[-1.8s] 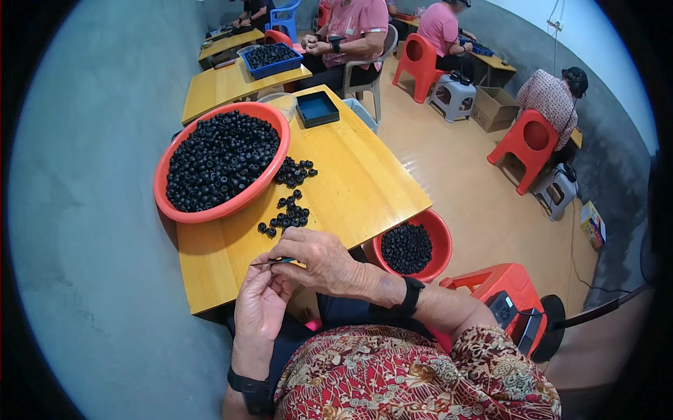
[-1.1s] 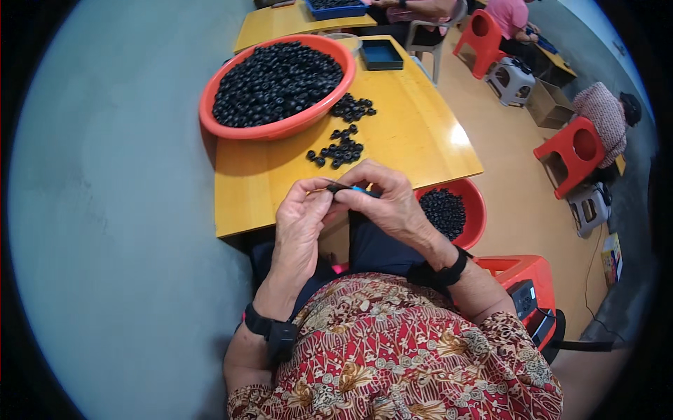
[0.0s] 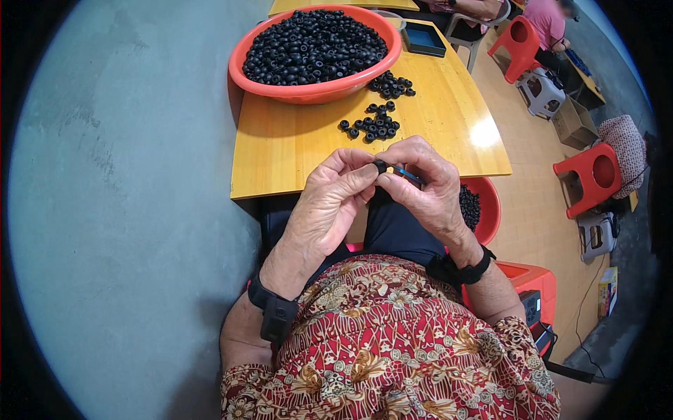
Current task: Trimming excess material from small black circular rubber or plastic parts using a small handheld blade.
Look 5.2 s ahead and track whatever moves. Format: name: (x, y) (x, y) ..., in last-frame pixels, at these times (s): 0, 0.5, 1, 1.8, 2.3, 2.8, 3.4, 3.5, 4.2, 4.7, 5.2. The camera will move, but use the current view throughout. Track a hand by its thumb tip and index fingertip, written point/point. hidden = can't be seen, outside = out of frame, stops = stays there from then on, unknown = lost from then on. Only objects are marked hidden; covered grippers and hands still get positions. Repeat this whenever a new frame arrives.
blue-handled utility knife: (402, 172) (403, 184) (392, 186) (384, 173) (397, 167) (387, 166) (389, 184) (389, 188) (389, 176) stops
left hand: (367, 165)/(366, 156) (372, 173)/(373, 163) (371, 175)/(370, 162) (368, 172)/(366, 169) (367, 170)/(369, 166) (371, 176)/(371, 170) (373, 177)/(373, 168) (372, 179)/(373, 166) (368, 173)/(372, 164) stops
right hand: (383, 181)/(384, 161) (391, 188)/(393, 166) (392, 194)/(389, 166) (400, 185)/(392, 161) (405, 177)/(404, 155) (404, 178)/(397, 157) (395, 190)/(394, 169) (395, 192)/(395, 171) (396, 186)/(396, 162) stops

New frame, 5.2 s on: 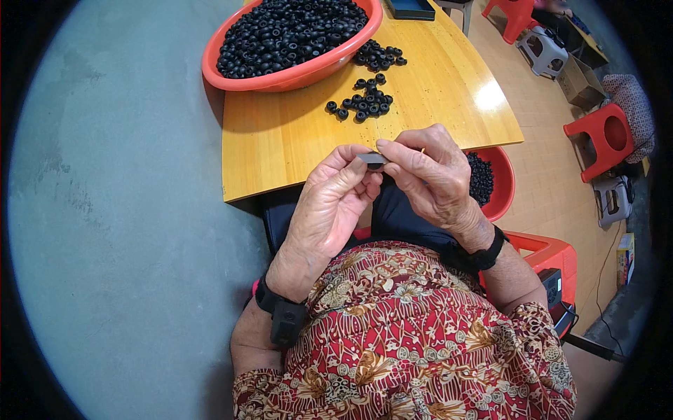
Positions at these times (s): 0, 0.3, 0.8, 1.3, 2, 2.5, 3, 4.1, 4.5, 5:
blue-handled utility knife: (380, 160) (379, 159) (389, 163) (396, 167) (385, 156) (380, 158) (380, 157) (374, 166) (378, 166) (379, 167)
right hand: (390, 170)/(386, 144) (389, 171)/(383, 144) (384, 170)/(384, 147) (389, 172)/(393, 156) (389, 164)/(390, 148) (385, 167)/(385, 150) (382, 166)/(382, 146) (379, 171)/(375, 151) (372, 176)/(370, 151) (374, 173)/(381, 153)

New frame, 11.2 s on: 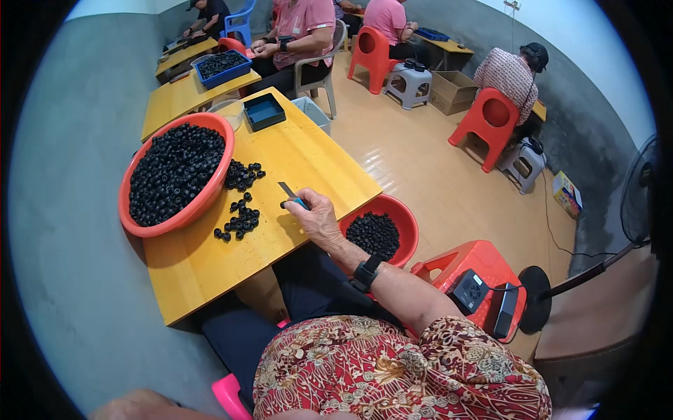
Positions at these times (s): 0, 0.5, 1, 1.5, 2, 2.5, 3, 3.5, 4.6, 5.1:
blue-handled utility knife: (296, 198) (295, 199) (309, 182) (420, 161) (358, 163) (285, 154) (286, 187) (281, 195) (255, 238) (255, 244)
small black round part: (284, 205) (283, 204) (294, 189) (407, 165) hidden hidden hidden hidden hidden hidden
small black round part: (218, 233) (218, 233) (218, 233) (218, 233) (218, 233) (218, 233) (218, 233) (225, 226) (236, 246) (234, 244)
right hand: (288, 204)/(293, 206) (288, 205)/(292, 206) (301, 187)/(303, 190) (412, 159)/(411, 164) (355, 156)/(351, 162) (279, 158)/(280, 166) (282, 190)/(285, 198) (278, 200)/(280, 208) (244, 254)/(236, 237) (242, 251)/(238, 238)

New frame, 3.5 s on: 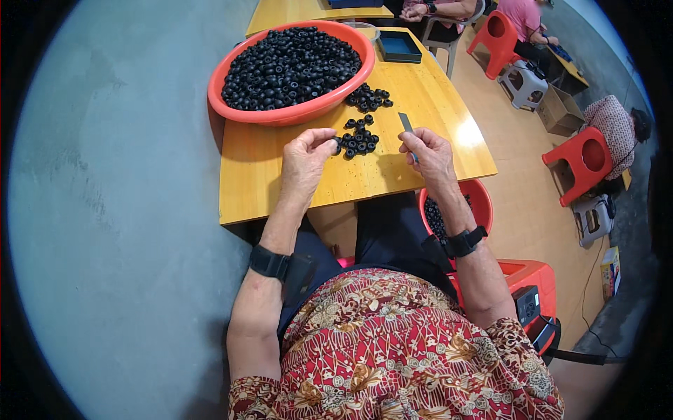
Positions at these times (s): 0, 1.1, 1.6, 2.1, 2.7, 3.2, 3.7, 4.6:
blue-handled utility knife: (408, 132) (391, 164) (391, 170) (391, 169) (391, 171) (376, 157) (365, 164) (399, 130)
small black round part: (335, 141) (365, 164) (364, 160) (358, 160) (359, 160) (356, 159) (357, 160) (369, 169)
left hand: (332, 141)/(333, 135) (347, 163)/(349, 159) (348, 169)/(348, 159) (345, 163)/(346, 152) (349, 164)/(353, 152) (342, 164)/(344, 154) (340, 164)/(342, 156) (353, 172)/(357, 167)
right hand: (404, 136)/(402, 145) (371, 176)/(370, 155) (370, 172)/(376, 156) (371, 171)/(368, 151) (372, 172)/(368, 155) (380, 166)/(381, 142) (373, 173)/(371, 148) (397, 144)/(398, 129)

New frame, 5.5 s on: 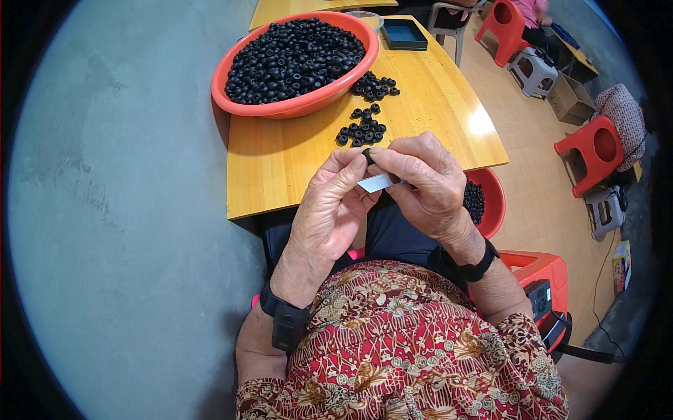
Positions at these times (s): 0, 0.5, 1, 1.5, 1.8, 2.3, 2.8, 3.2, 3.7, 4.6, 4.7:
blue-handled utility knife: (385, 181) (378, 144) (370, 153) (366, 156) (389, 132) (404, 157) (393, 177) (401, 160) (395, 160) (386, 157) (386, 156)
small black round part: (369, 155) (364, 151) (363, 149) (359, 155) (389, 169) (371, 158) (370, 156) (375, 154) (372, 159) stops
left hand: (353, 163)/(356, 150) (350, 158)/(349, 148) (347, 157)/(345, 149) (345, 163)/(342, 150) (370, 174)/(372, 163) (354, 164)/(357, 150) (356, 170)/(354, 154) (358, 160)/(357, 152) (351, 160)/(356, 149) (353, 162)/(354, 154) (353, 162)/(354, 154)
right hand: (383, 183)/(378, 153) (386, 161)/(382, 131) (389, 167)/(380, 143) (390, 169)/(380, 142) (400, 147)/(396, 131) (388, 168)/(393, 134) (385, 178)/(384, 157) (382, 166)/(386, 146) (379, 171)/(377, 150) (387, 165)/(382, 137) (388, 164)/(384, 136)

